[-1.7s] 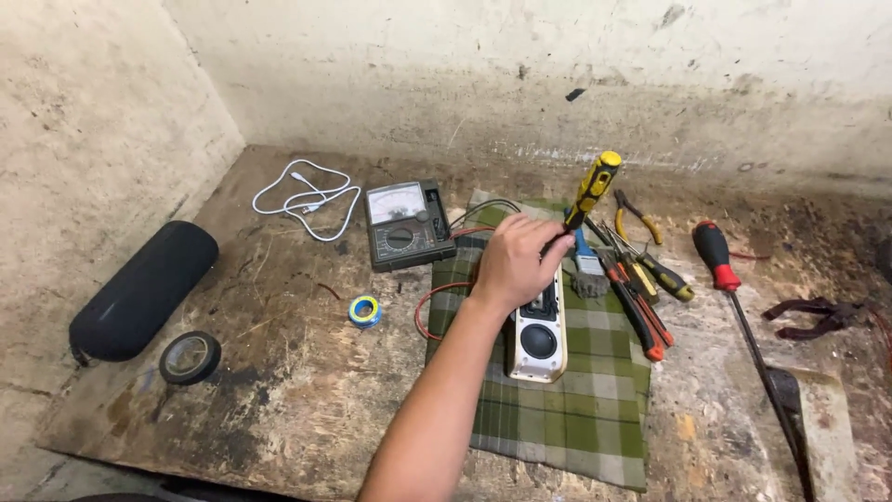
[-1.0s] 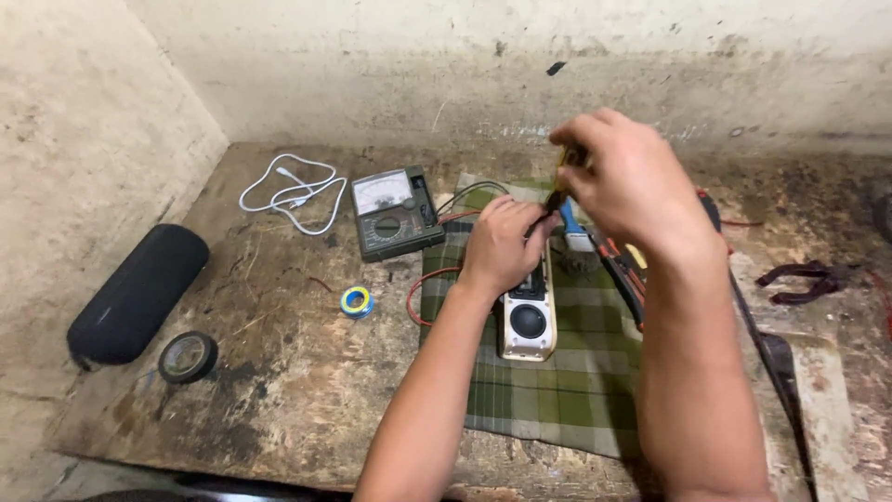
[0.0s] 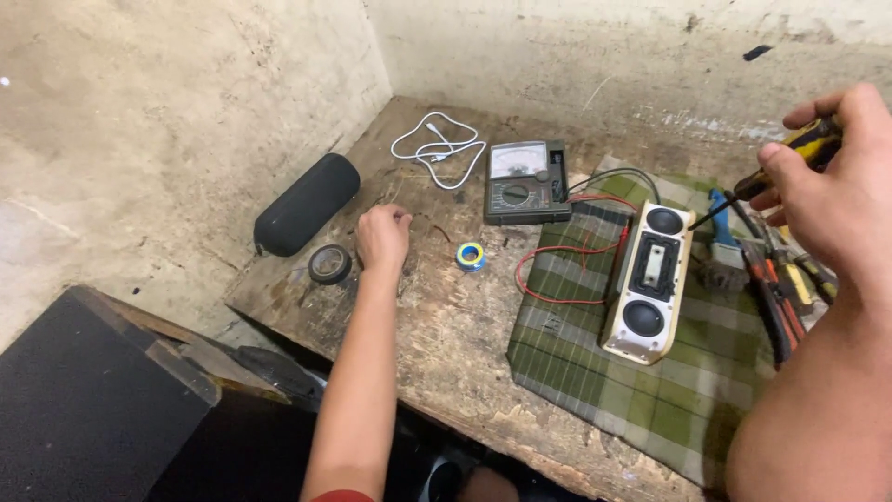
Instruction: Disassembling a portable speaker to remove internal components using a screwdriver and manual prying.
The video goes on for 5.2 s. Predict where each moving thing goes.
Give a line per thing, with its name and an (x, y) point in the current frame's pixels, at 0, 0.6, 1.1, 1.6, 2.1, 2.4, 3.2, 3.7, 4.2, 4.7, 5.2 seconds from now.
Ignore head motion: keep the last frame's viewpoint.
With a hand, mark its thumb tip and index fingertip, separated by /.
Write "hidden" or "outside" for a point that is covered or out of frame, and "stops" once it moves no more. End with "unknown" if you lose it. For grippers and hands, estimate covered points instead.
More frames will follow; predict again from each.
yellow and black screwdriver: (764, 179) (768, 135) (760, 121) (729, 128) (739, 129) (807, 137) (723, 180) (780, 168) (781, 170) (781, 172) (754, 175)
left hand: (406, 218)/(406, 218) (594, 162)/(593, 163) (613, 165)/(622, 167) (620, 165)/(628, 168) (625, 167)/(634, 169) (662, 184)/(673, 180) (645, 211)/(674, 212) (683, 244)/(686, 245) (672, 232)/(673, 230) (681, 235)/(682, 237) (648, 233)/(650, 236)
right hand: (767, 147)/(798, 123) (804, 106)/(845, 85) (774, 102)/(802, 86) (737, 116)/(763, 103) (747, 109)/(778, 98) (828, 105)/(869, 86) (726, 153)/(744, 139) (787, 143)/(810, 126) (784, 144)/(809, 127) (786, 143)/(811, 127) (752, 155)/(770, 138)

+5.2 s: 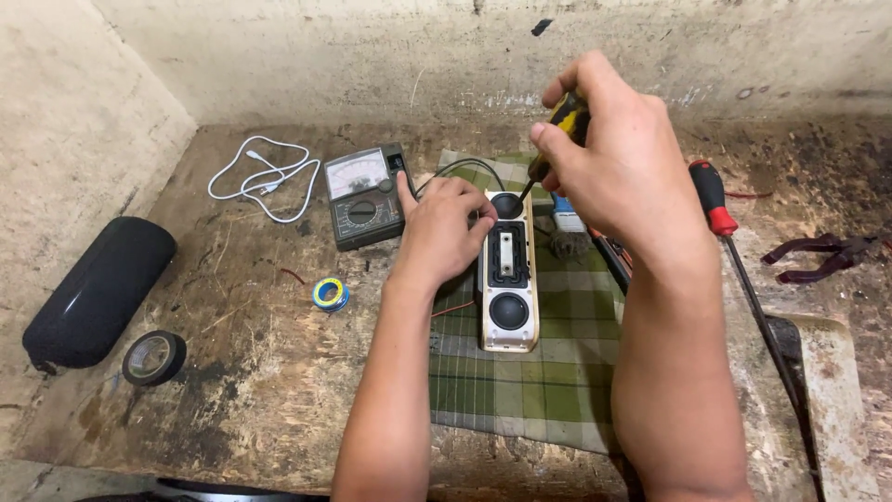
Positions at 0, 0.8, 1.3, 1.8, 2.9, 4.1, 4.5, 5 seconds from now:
yellow and black screwdriver: (548, 151) (523, 159) (520, 160) (519, 161) (511, 161) (511, 170) (510, 170) (514, 149)
white and gold portable speaker: (507, 268) (507, 268) (507, 268) (507, 268) (507, 268) (487, 271) (496, 270) (503, 267)
left hand: (490, 221)/(493, 222) (490, 219)/(492, 219) (485, 220)/(488, 222) (486, 217)/(490, 221) (484, 217)/(490, 219) (494, 205)/(495, 202) (486, 211)/(486, 178) (489, 201)/(491, 183)
right hand: (540, 130)/(549, 110) (513, 139)/(524, 120) (510, 142)/(520, 119) (510, 144)/(516, 125) (497, 150)/(510, 128) (492, 141)/(506, 139) (498, 127)/(530, 131) (496, 112)/(533, 87)

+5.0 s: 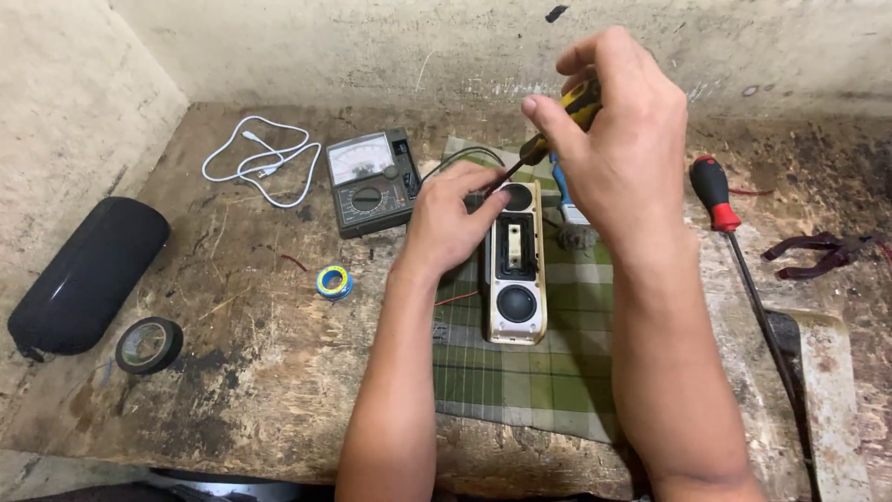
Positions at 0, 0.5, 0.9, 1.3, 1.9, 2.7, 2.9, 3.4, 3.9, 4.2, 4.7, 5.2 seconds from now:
yellow and black screwdriver: (544, 139) (529, 141) (527, 140) (520, 136) hidden hidden hidden hidden hidden hidden (514, 174) (509, 174)
left hand: (506, 193)/(508, 174) (515, 200)/(510, 195) (514, 202)/(508, 196) (512, 203)/(509, 201) (516, 204)/(507, 194) (520, 232)/(498, 168) (512, 229)/(495, 168) (520, 229)/(497, 168) (513, 227)/(494, 166) (496, 227)/(495, 170) (490, 219)/(497, 170) (491, 218)/(493, 171)
right hand: (525, 101)/(568, 77) (495, 127)/(526, 95) (494, 129)/(522, 98) (493, 136)/(514, 108) (506, 157)/(499, 132) (507, 142)/(514, 141) (511, 142)/(509, 140) (508, 150)/(491, 132) (518, 149)/(501, 136) (509, 161)/(507, 134) (493, 136)/(518, 125) (507, 145)/(518, 133)

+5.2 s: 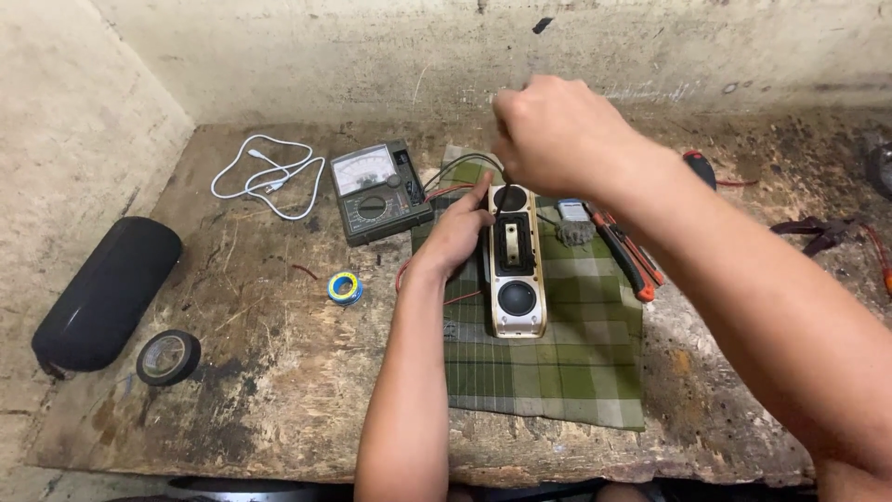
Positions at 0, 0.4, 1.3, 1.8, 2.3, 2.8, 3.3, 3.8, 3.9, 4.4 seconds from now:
yellow and black screwdriver: (507, 170) (510, 174) (508, 165) (577, 138) (621, 185) stops
white and gold portable speaker: (514, 257) (513, 258) (516, 258) (517, 258) (520, 254) (517, 222) (538, 200) (542, 198) stops
left hand: (490, 218)/(489, 174) (491, 220)/(490, 172) (487, 189)/(490, 177) (485, 176)/(510, 181) (515, 155)/(519, 183) (479, 187)/(451, 145) (524, 172)/(508, 154) (537, 185)/(515, 153) (538, 185)/(515, 153) (545, 188)/(514, 148)
right hand: (502, 147)/(511, 136) (516, 151)/(510, 146) (510, 152)/(512, 140) (571, 142)/(565, 136) (527, 226)/(545, 238) (536, 210)/(520, 198) (560, 206)/(568, 173) (567, 211)/(580, 181) (569, 210)/(581, 181) (576, 194)/(577, 176)

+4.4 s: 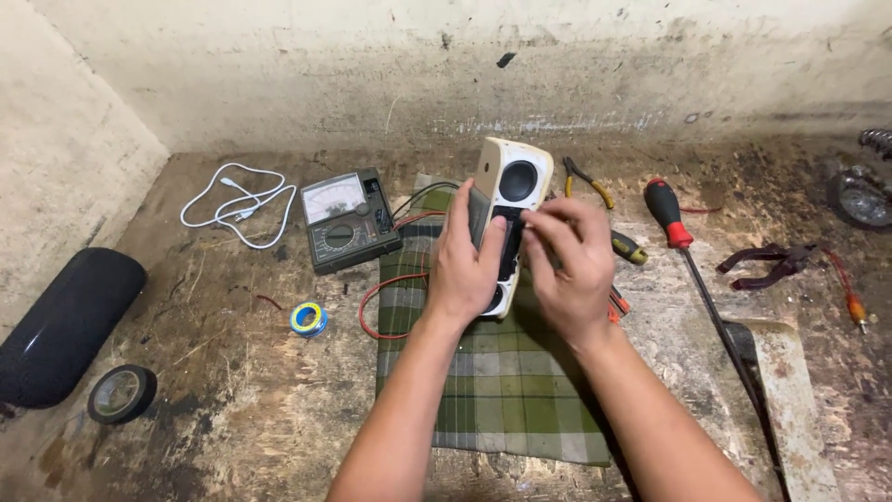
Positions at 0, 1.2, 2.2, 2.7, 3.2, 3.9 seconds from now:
yellow and black screwdriver: (549, 226) (549, 226) (570, 221) (529, 239) (526, 240) (518, 210)
white and gold portable speaker: (503, 226) (493, 229) (457, 232) (460, 231) (461, 231) (466, 237)
left hand: (500, 221)/(471, 180) (490, 222)/(458, 183) (450, 208)/(425, 176) (454, 212)/(432, 180) (455, 210)/(431, 180) (473, 209)/(449, 191)
right hand: (529, 227)/(528, 209) (569, 205)/(567, 198) (587, 229)/(615, 214) (548, 247)/(573, 246) (544, 249)/(566, 250) (528, 215)/(526, 198)

